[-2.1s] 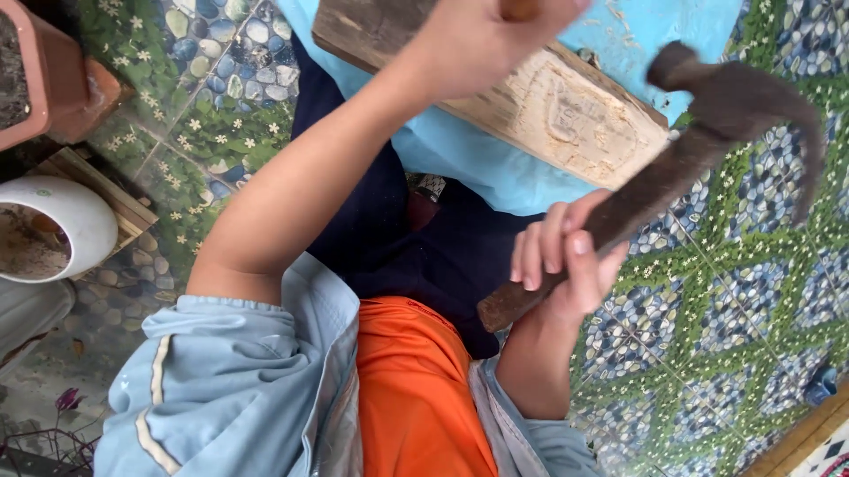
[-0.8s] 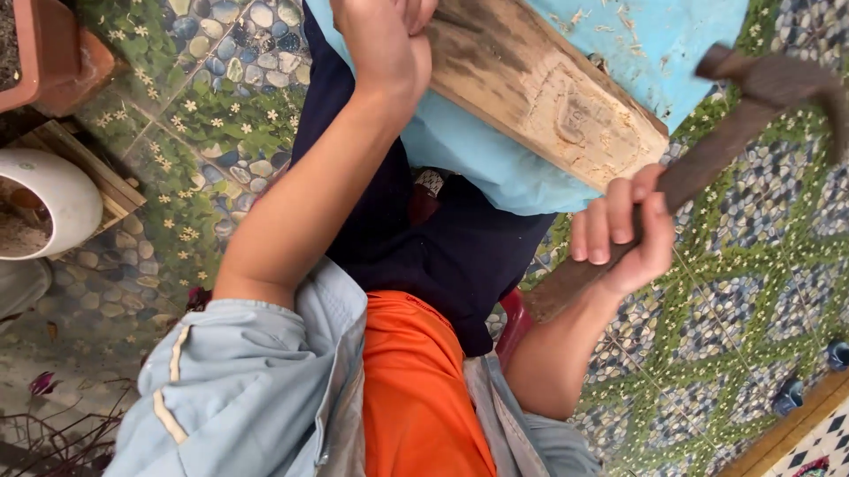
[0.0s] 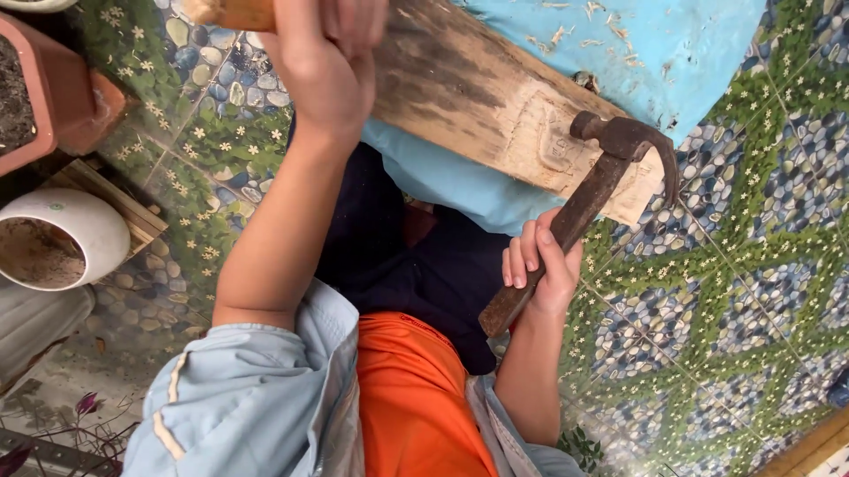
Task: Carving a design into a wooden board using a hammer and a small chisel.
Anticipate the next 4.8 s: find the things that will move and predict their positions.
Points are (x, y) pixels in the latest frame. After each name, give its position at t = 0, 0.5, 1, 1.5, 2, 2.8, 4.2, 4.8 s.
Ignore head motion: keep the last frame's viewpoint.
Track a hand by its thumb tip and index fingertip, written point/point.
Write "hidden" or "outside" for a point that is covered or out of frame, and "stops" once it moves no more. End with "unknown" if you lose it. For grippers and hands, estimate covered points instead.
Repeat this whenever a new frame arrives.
claw hammer with dark wooden handle: (590, 196) (589, 186) (663, 261) (713, 290) (688, 281) (689, 245) (587, 220) (645, 247)
small chisel with orange wooden handle: (272, 13) (519, 62) (538, 57) (533, 36) (550, 46) (528, 26) (485, 21) (497, 44)
left hand: outside/(336, 48) (583, 80)/(504, 76) (602, 82)/(515, 77) (596, 65)/(553, 51) (600, 74)/(543, 67) (595, 35)/(522, 42) (561, 34)/(464, 43) (577, 48)/(485, 62)
right hand: (538, 229)/(538, 247) (540, 220)/(545, 241) (554, 338)/(558, 340) (573, 343)/(579, 352) (553, 345)/(564, 347) (565, 313)/(578, 315) (483, 305)/(505, 314) (520, 313)/(532, 319)

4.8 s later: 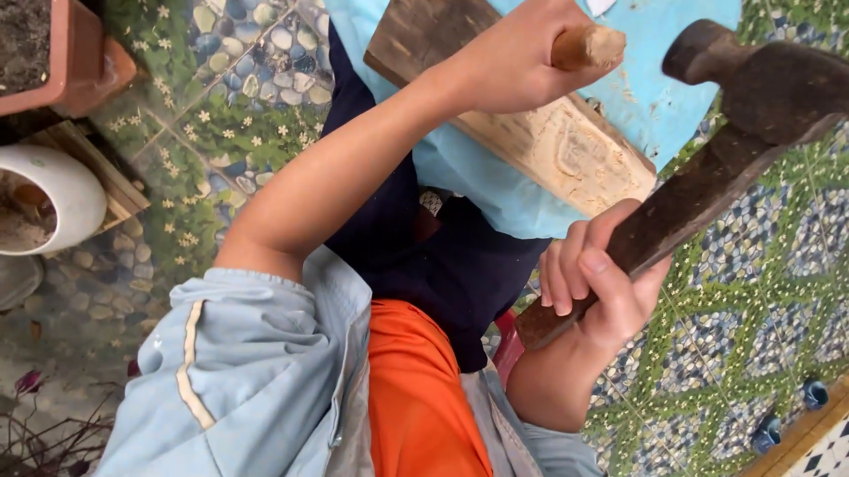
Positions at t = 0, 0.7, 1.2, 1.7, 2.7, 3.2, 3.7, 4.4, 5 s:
claw hammer with dark wooden handle: (696, 188) (680, 192) (681, 206) (725, 266) (719, 268) (718, 271) (715, 271) (659, 237) (628, 271)
small chisel with orange wooden handle: (560, 52) (587, 74) (610, 118) (614, 159) (593, 125) (590, 125) (575, 161) (598, 117) (588, 124)
left hand: (623, 62)/(547, 66) (640, 55)/(582, 82) (624, 127)/(644, 117) (644, 162)/(638, 160) (654, 133)/(599, 138) (603, 139)/(605, 141) (580, 179)/(572, 183) (613, 128)/(619, 131) (596, 142)/(600, 140)
right hand: (586, 248)/(590, 259) (592, 254)/(597, 268) (607, 255)/(610, 269) (645, 284)/(643, 291) (649, 285)/(644, 289) (653, 286)/(648, 290) (648, 288)/(645, 291) (579, 285)/(585, 298) (554, 290)/(554, 301)

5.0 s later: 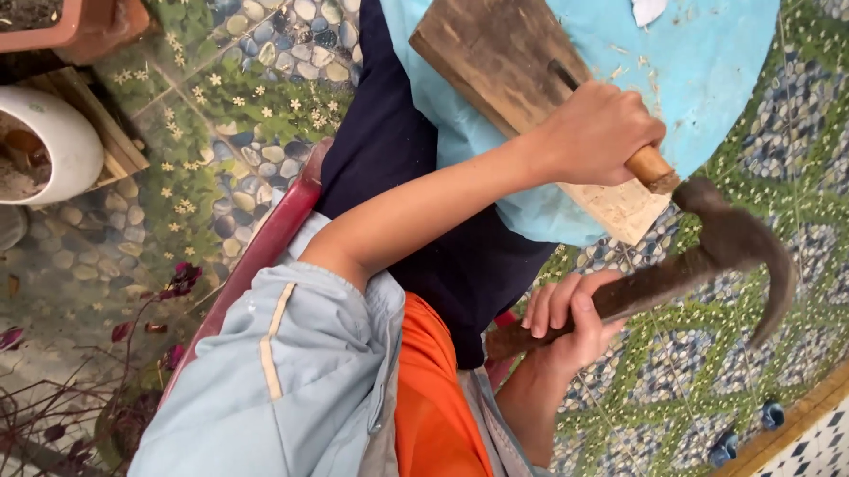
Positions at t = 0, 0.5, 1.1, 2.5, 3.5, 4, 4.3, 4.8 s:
claw hammer with dark wooden handle: (657, 282) (640, 292) (627, 304) (640, 292) (659, 309) (669, 309) (672, 321) (668, 319)
small chisel with orange wooden handle: (620, 134) (616, 148) (608, 154) (618, 148) (599, 70) (600, 50) (588, 36) (568, 10)
left hand: (624, 152)/(629, 151) (622, 163)/(621, 162) (601, 164)/(603, 170) (622, 165)/(622, 166) (639, 99)/(625, 113) (637, 65)/(585, 70) unknown
right hand: (579, 294)/(576, 305) (570, 300)/(569, 310) (561, 310)/(557, 315) (573, 290)/(570, 301) (611, 320)/(594, 316) (611, 316)/(597, 318) stops

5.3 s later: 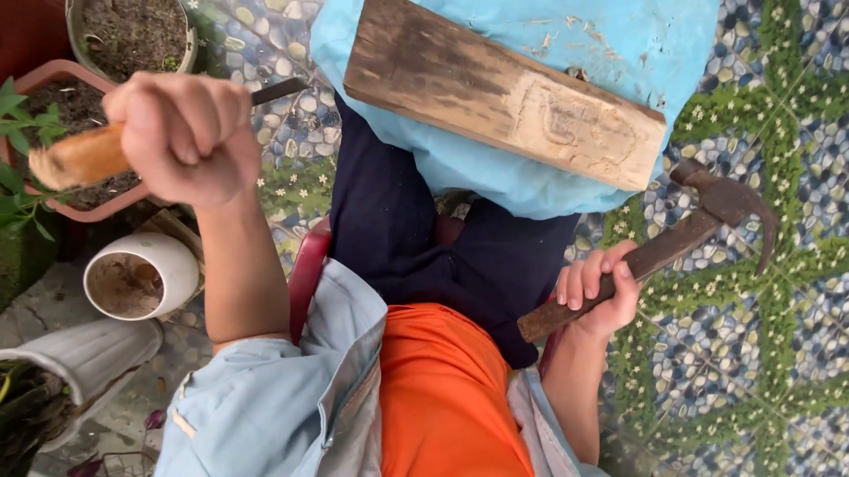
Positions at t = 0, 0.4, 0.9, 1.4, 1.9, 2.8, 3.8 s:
claw hammer with dark wooden handle: (667, 246) (654, 242) (637, 235) (627, 227) (609, 225) (618, 215) (621, 218)
small chisel with orange wooden handle: (166, 130) (437, 167) (452, 181) (438, 190) (401, 166) (540, 52) (490, 99)
left hand: (159, 100)/(185, 152) (473, 162)/(501, 122) (491, 182)/(497, 152) (491, 201)/(448, 200) (453, 167)/(414, 177) (582, 33)/(554, 52) (550, 80)/(496, 122)
right hand: (619, 262)/(605, 272) (618, 260)/(605, 264) (604, 253)/(590, 259) (595, 240)/(585, 251) (583, 234)/(572, 250) (584, 229)/(578, 238) (591, 235)/(578, 247)

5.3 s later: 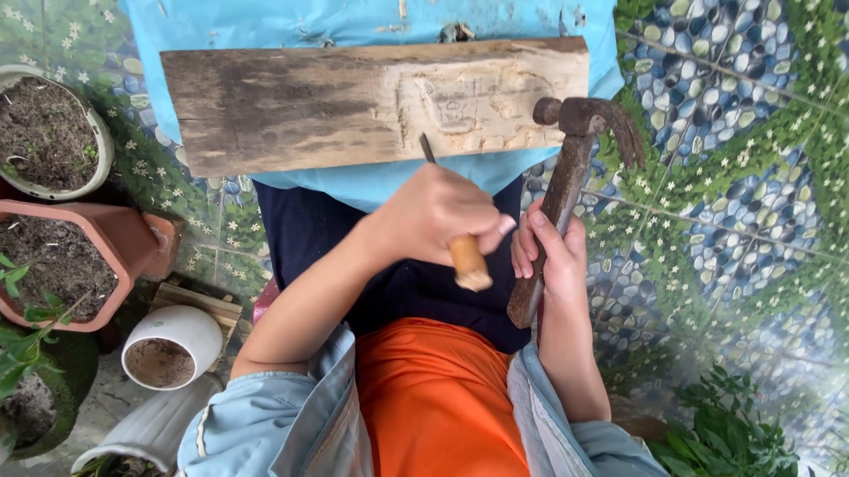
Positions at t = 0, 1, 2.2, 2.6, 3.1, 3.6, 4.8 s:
claw hammer with dark wooden handle: (564, 186) (571, 179) (584, 291) (617, 318) (554, 278) (593, 301) (597, 236)
small chisel with orange wooden handle: (454, 219) (473, 188) (449, 127) (473, 103) (465, 103) (458, 104) (317, 75)
left hand: (508, 220)/(464, 238) (510, 197)/(488, 200) (475, 131)/(450, 149) (474, 122)/(486, 119) (512, 104)/(453, 119) (504, 104)/(441, 112) (361, 38)/(335, 91)
right hand: (536, 214)/(525, 234) (547, 211)/(535, 225) (518, 342)/(525, 337) (528, 357)/(536, 356) (503, 328)/(514, 333) (517, 354)/(524, 363) (530, 297)/(537, 311)

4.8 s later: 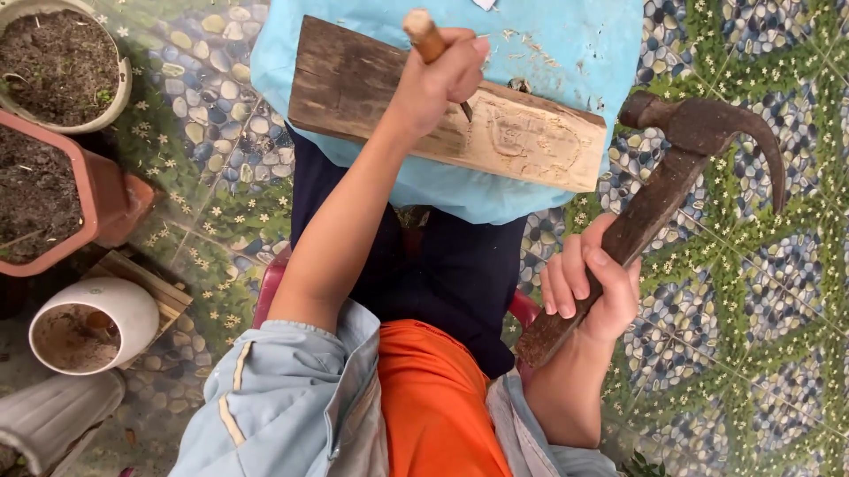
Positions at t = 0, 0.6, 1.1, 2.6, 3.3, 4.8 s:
claw hammer with dark wooden handle: (654, 203) (680, 204) (673, 197) (657, 146) (709, 164) (741, 164)
small chisel with orange wooden handle: (442, 64) (501, 77) (508, 76) (538, 66) (462, 75) (468, 62)
left hand: (489, 47)/(448, 81) (548, 76)/(501, 89) (553, 72)/(509, 90) (567, 70)/(531, 81) (488, 10)/(459, 58) (518, 33)/(491, 64)
right hand: (589, 251)/(590, 265) (607, 254)/(607, 267) (604, 247)/(604, 260) (598, 192)/(608, 212) (649, 213)/(636, 211) (687, 213)/(658, 214)

